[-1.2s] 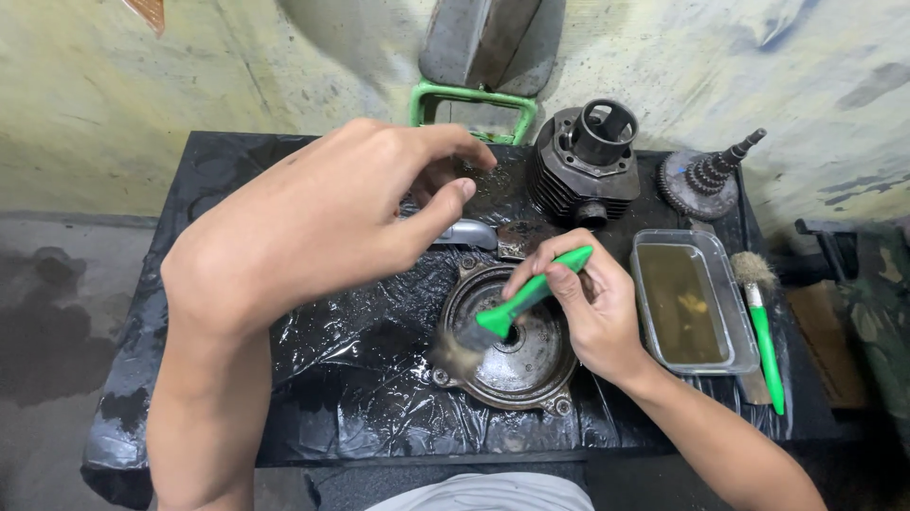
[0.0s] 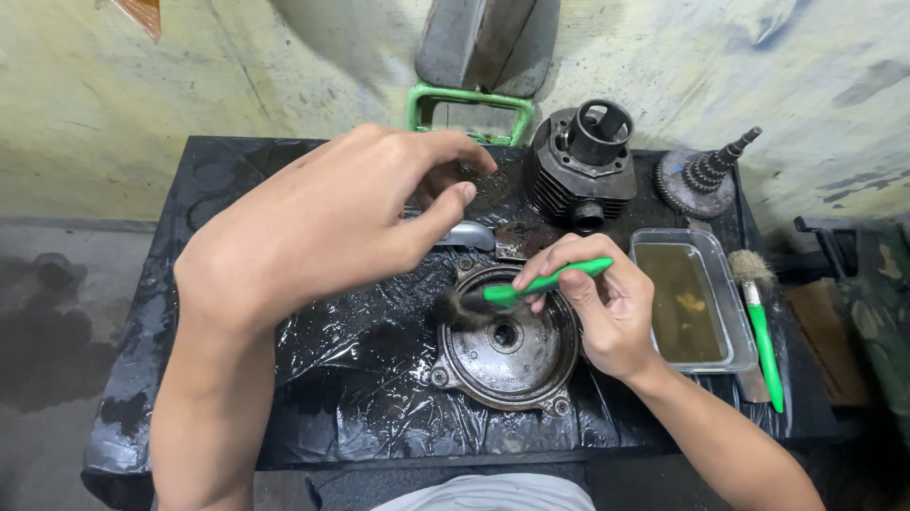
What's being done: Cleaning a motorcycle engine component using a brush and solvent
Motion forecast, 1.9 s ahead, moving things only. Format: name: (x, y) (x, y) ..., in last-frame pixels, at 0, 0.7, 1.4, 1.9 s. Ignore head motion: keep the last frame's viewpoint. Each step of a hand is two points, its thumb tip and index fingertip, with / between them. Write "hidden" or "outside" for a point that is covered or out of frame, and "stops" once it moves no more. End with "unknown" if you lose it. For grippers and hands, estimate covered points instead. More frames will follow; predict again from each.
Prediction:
green-handled cleaning brush: (523, 288) (536, 308) (533, 296) (539, 316)
right hand: (570, 274)/(545, 273) (565, 282)/(544, 287) (561, 285)/(550, 287) (557, 280)/(544, 295)

